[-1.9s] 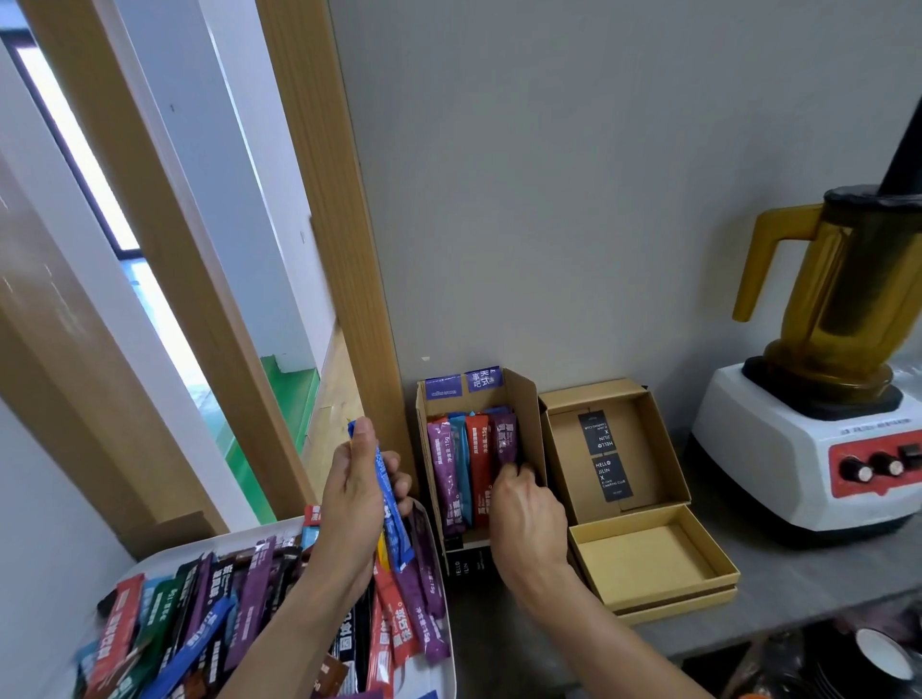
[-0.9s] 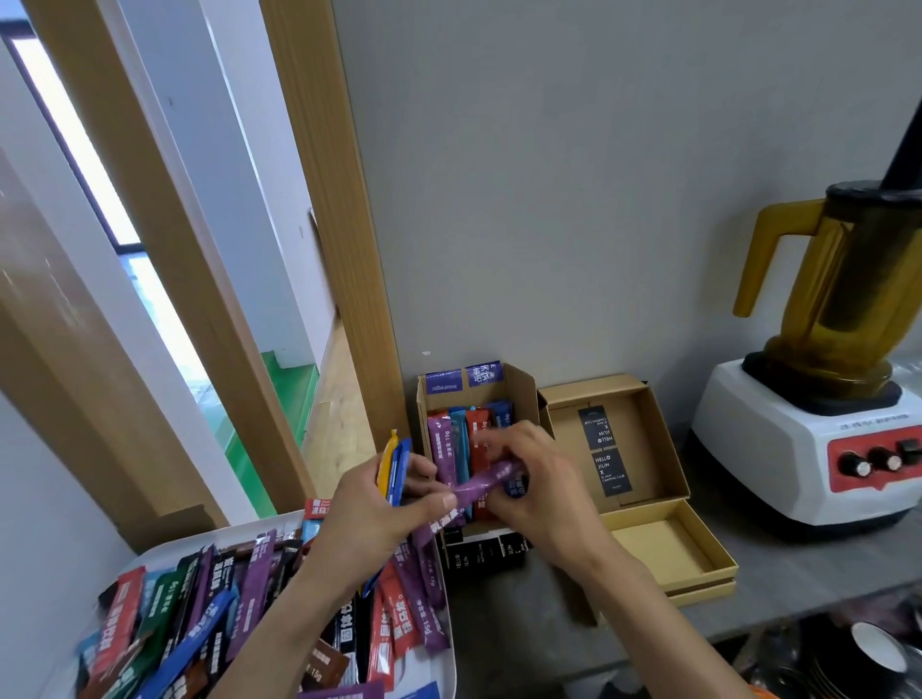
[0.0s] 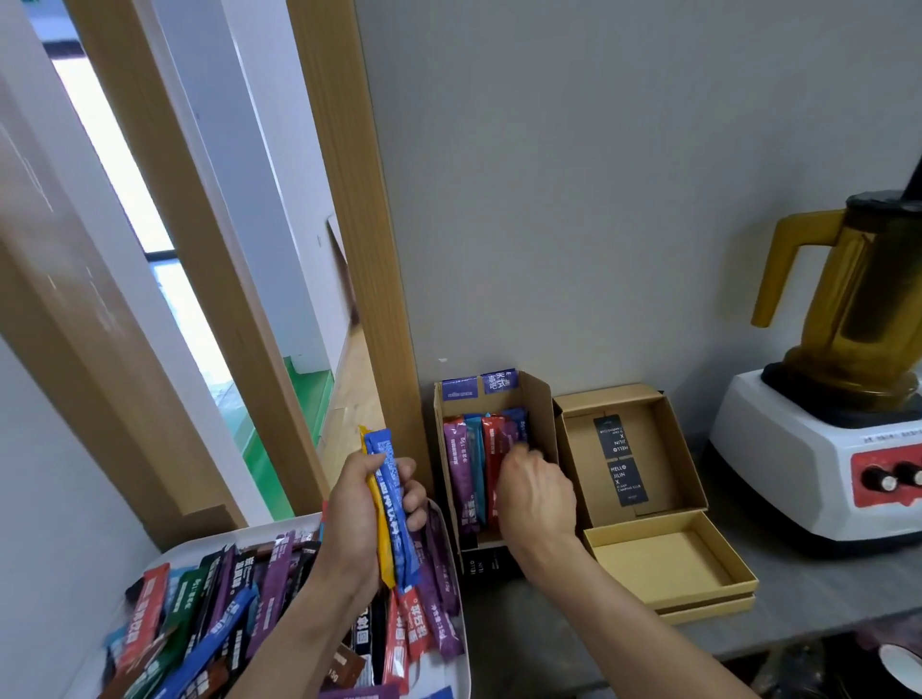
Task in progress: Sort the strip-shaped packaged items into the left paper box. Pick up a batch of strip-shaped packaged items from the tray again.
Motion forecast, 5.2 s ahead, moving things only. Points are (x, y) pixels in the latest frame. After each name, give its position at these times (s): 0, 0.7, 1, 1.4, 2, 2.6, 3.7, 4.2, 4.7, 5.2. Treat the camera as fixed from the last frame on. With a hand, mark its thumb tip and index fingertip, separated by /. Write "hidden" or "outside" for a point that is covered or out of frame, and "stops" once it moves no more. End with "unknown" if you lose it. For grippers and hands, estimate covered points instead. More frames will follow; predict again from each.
blue stick packet: (392, 507) (468, 478) (477, 479) (477, 465) (467, 473) (475, 493) stops
yellow stick packet: (380, 519) (412, 479) (417, 474) (400, 461) (405, 501) (433, 453) (476, 483) (466, 480) stops
blue stick packet: (206, 643) (206, 643) (206, 643) (206, 643) (206, 643) (206, 643) (206, 643) (206, 643) (206, 643) (200, 662)
red stick packet: (415, 617) (415, 617) (415, 617) (415, 617) (415, 617) (415, 617) (415, 617) (415, 617) (415, 617) (363, 568)
purple stick packet: (438, 605) (438, 605) (438, 605) (438, 605) (438, 605) (438, 605) (438, 605) (438, 605) (399, 590) (359, 574)
left hand: (386, 454)/(399, 469) (439, 434)/(436, 426) (447, 433)/(442, 424) (428, 433)/(431, 420) (404, 452)/(420, 447) (412, 432)/(433, 410) (413, 443)/(409, 434) (267, 534)/(271, 533) (166, 574)/(166, 571) (188, 669)/(147, 624)
right hand: (497, 479)/(516, 448) (470, 524)/(490, 518) (468, 527)/(488, 521) (491, 497)/(508, 474) (479, 470)/(487, 442) (459, 510)/(475, 499) (479, 501)/(487, 492) (468, 520)/(472, 502) (394, 581)/(412, 556) (391, 590)/(405, 567)

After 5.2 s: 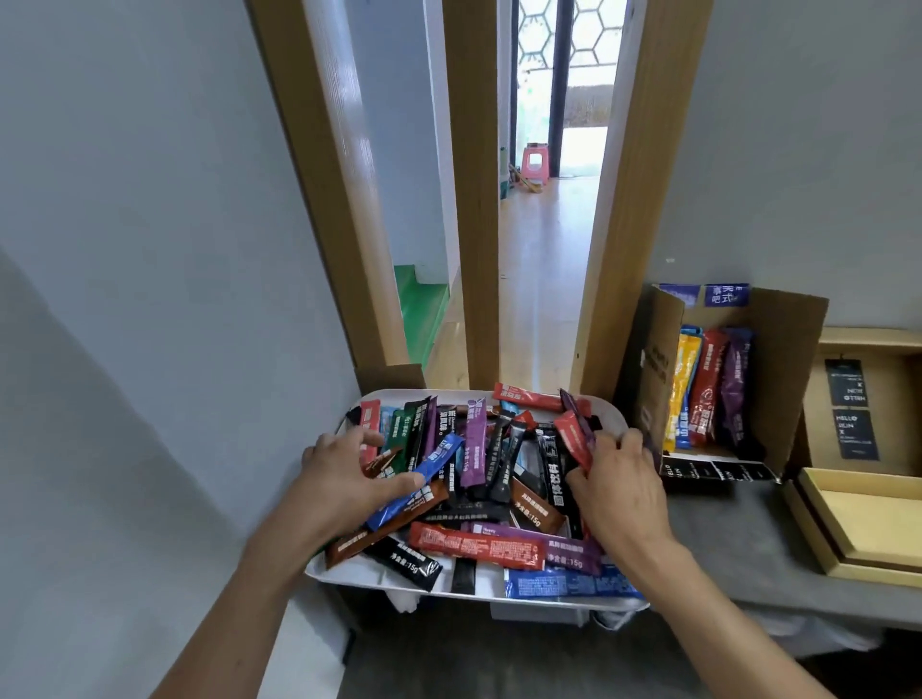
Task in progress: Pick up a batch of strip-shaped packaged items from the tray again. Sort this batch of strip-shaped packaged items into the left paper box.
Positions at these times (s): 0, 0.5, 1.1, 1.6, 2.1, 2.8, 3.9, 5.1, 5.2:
blue stick packet: (416, 480) (428, 471) (395, 457) (368, 394) (379, 409) (399, 402) (579, 390) (581, 311) (578, 313)
green stick packet: (398, 440) (398, 440) (398, 440) (398, 440) (398, 440) (386, 461) (643, 423) (668, 338) (663, 340)
red stick packet: (370, 428) (370, 428) (370, 428) (367, 452) (363, 477) (376, 403) hidden (614, 310) (610, 312)
red stick packet: (573, 440) (564, 407) (589, 411) (473, 382) (464, 380) (479, 373) (782, 363) (752, 341) (745, 344)
black stick packet: hidden hidden hidden hidden hidden (452, 440) (682, 379) (713, 362) (707, 363)
purple stick packet: (474, 442) (474, 442) (474, 442) (474, 442) (464, 445) (466, 415) (699, 380) (717, 324) (712, 327)
purple stick packet: (567, 442) (537, 420) (574, 419) (455, 383) (444, 384) (457, 369) (736, 438) hidden hidden
left hand: (427, 478)/(383, 438) (406, 507)/(372, 463) (376, 483)/(353, 433) (370, 420)/(345, 417) (392, 435)/(360, 456) (397, 435)/(367, 434) (663, 437)/(615, 441) (684, 338)/(653, 349) (683, 340)/(648, 343)
right hand: (583, 469)/(595, 453) (562, 425)/(585, 423) (585, 420)/(615, 429) (467, 432)/(483, 419) (446, 424)/(468, 419) (451, 415)/(470, 411) (699, 359)/(701, 351) (712, 370)/(756, 349) (714, 371)/(754, 350)

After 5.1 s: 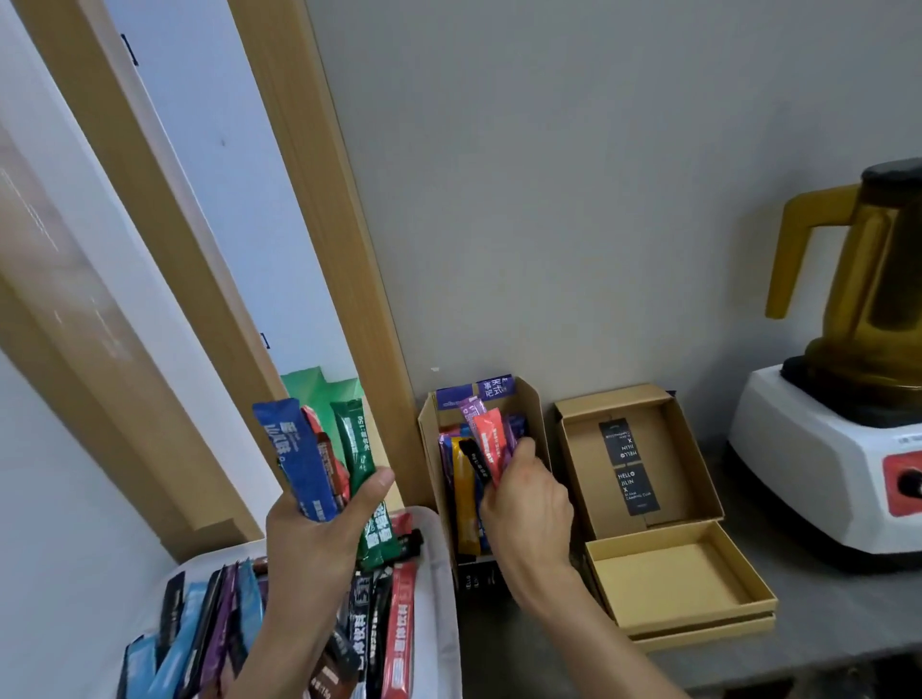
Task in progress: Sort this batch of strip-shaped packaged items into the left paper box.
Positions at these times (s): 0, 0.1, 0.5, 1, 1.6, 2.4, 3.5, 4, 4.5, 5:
blue stick packet: (303, 464) (302, 466) (313, 454) (389, 377) (370, 395) (322, 449) (358, 393) (388, 362) (352, 401) (420, 402)
green stick packet: (364, 483) (359, 485) (354, 480) (411, 423) (395, 452) (358, 494) (396, 444) (406, 437) (396, 447) (423, 448)
red stick packet: (329, 458) (328, 460) (341, 457) (410, 404) (385, 428) (352, 462) (386, 399) (403, 393) (383, 424) hidden
red stick packet: (491, 442) (491, 444) (490, 448) (488, 481) (532, 485) (466, 457) (491, 495) (496, 475) (478, 478) (476, 498)
black stick packet: (477, 464) (476, 464) (468, 464) hidden hidden hidden hidden hidden (492, 448) (492, 448)
purple stick packet: (477, 425) (478, 427) (474, 437) (457, 487) (464, 471) (447, 448) (463, 476) (458, 482) (470, 487) (471, 496)
purple stick packet: hidden hidden hidden (501, 551) (570, 539) hidden (533, 557) (538, 526) (536, 539) (533, 553)
left hand: (387, 475)/(363, 492) (386, 478)/(364, 484) (386, 475)/(380, 472) (446, 421)/(441, 404) (432, 432)/(411, 443) (388, 465)/(376, 473) (436, 435)/(420, 428) (441, 416)/(407, 425) (419, 416)/(410, 444) (459, 447)/(447, 416)
right hand: (476, 473)/(513, 442) (483, 472)/(516, 440) (476, 477)/(502, 446) (454, 523)/(465, 512) (488, 521)/(496, 493) (461, 486)/(483, 445) (452, 514)/(464, 510) (464, 505)/(478, 496) (474, 505)/(493, 486) (447, 537)/(466, 525)

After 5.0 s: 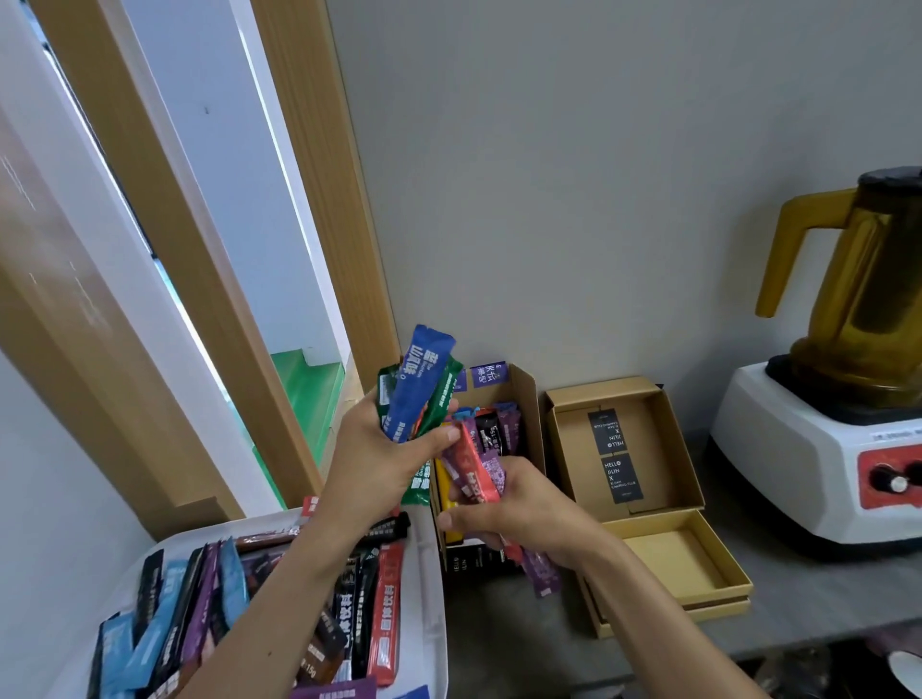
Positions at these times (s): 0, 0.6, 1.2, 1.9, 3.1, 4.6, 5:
blue stick packet: (418, 383) (390, 372) (399, 371) (440, 387) (366, 386) (380, 392) (396, 382)
green stick packet: (432, 425) (419, 423) (411, 445) (429, 462) (399, 431) (424, 445) (421, 432)
green stick packet: (388, 392) (367, 388) (366, 376) (402, 393) (343, 398) (361, 408) (370, 395)
red stick packet: (477, 478) (481, 458) (459, 500) stops
purple stick packet: (524, 536) (508, 462) (494, 461) (476, 457) (483, 433) hidden hidden
purple stick packet: hidden hidden hidden hidden (549, 501) (494, 480) (469, 473)
left hand: (456, 430)/(445, 398) (441, 403)/(424, 420) (432, 389)/(412, 388) (463, 421)/(443, 394) (420, 420)/(401, 430) (456, 432)/(438, 425) (441, 414)/(423, 418)
right hand: (439, 519)/(458, 508) (481, 454)/(471, 447) (454, 478)/(474, 451) (440, 488)/(449, 459) (510, 444)/(516, 444) (473, 449)/(491, 430) (463, 496)/(484, 476)

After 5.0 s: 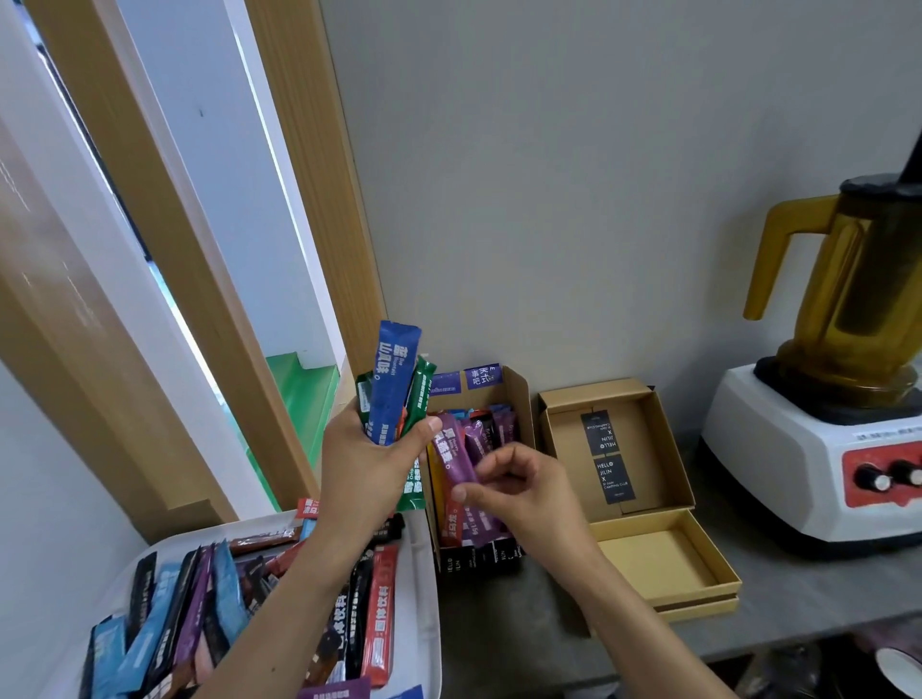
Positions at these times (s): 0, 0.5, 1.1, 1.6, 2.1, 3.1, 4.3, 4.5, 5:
blue stick packet: (390, 383) (390, 392) (376, 401) (370, 423) (378, 455) (440, 361) (482, 395) (456, 473) (433, 484)
green stick packet: (415, 432) (417, 434) (409, 445) (427, 482) (480, 440) (477, 461) (494, 464) stops
green stick packet: (364, 396) (359, 403) (351, 412) hidden hidden (404, 373) (384, 474) (363, 456) (359, 460)
red stick packet: hidden hidden hidden (411, 432) (422, 484) hidden hidden (403, 477) (402, 485)
brown stick packet: hidden hidden hidden (396, 440) (404, 479) hidden (406, 476) (386, 499) (392, 488)
purple stick packet: (462, 473) (488, 458) (487, 447) (488, 495) stops
left hand: (435, 415)/(417, 419) (431, 417)/(411, 434) (424, 426)/(405, 448) (446, 458)/(435, 457) (456, 523)/(443, 492) (454, 400)/(438, 392) (432, 474)/(416, 468) (385, 454)/(409, 483) (392, 456)/(399, 451)
right hand: (457, 497)/(478, 477) (466, 499)/(483, 470) (452, 502)/(470, 475) (459, 415)/(452, 422) (506, 380)/(502, 388) (461, 492)/(490, 461) (499, 362)/(493, 365) (453, 440)/(454, 429) (435, 515)/(435, 483)

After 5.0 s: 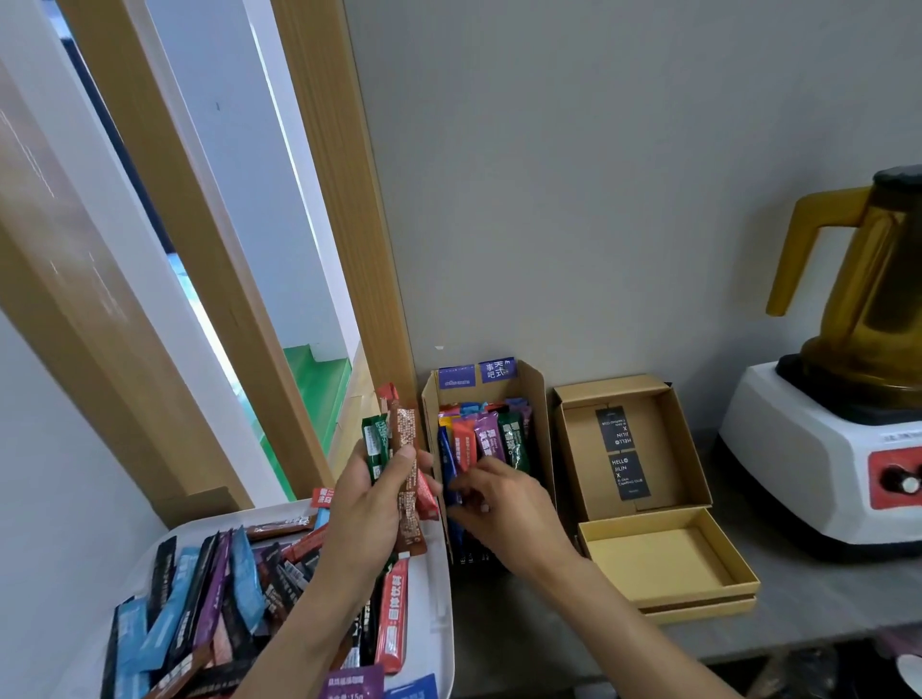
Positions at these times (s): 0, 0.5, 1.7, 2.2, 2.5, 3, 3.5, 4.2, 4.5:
green stick packet: (376, 450) (401, 455) (419, 481) (389, 443) (402, 480) (416, 466) (439, 492) (414, 484) (447, 468)
red stick packet: (418, 476) (429, 477) (442, 471) (407, 462) (416, 457) (458, 475) (483, 472) (484, 467) (483, 457)
brown stick packet: (408, 478) (430, 470) (479, 452) (465, 479) (465, 460) hidden hidden (461, 467) (461, 467)
left hand: (408, 447)/(415, 443) (436, 449)/(436, 457) (470, 485)/(460, 499) (410, 441)/(422, 447) (428, 454)/(420, 444) (475, 495)/(446, 460) (487, 513)/(478, 494) (401, 429)/(441, 429) (426, 432)/(434, 428)
right hand: (449, 507)/(449, 475) (484, 438)/(476, 445) (493, 423)/(481, 409) (468, 486)/(468, 467) (465, 503)/(461, 464) (478, 439)/(471, 438) (481, 424)/(499, 414) (481, 478)/(499, 442) (482, 492)/(481, 471)

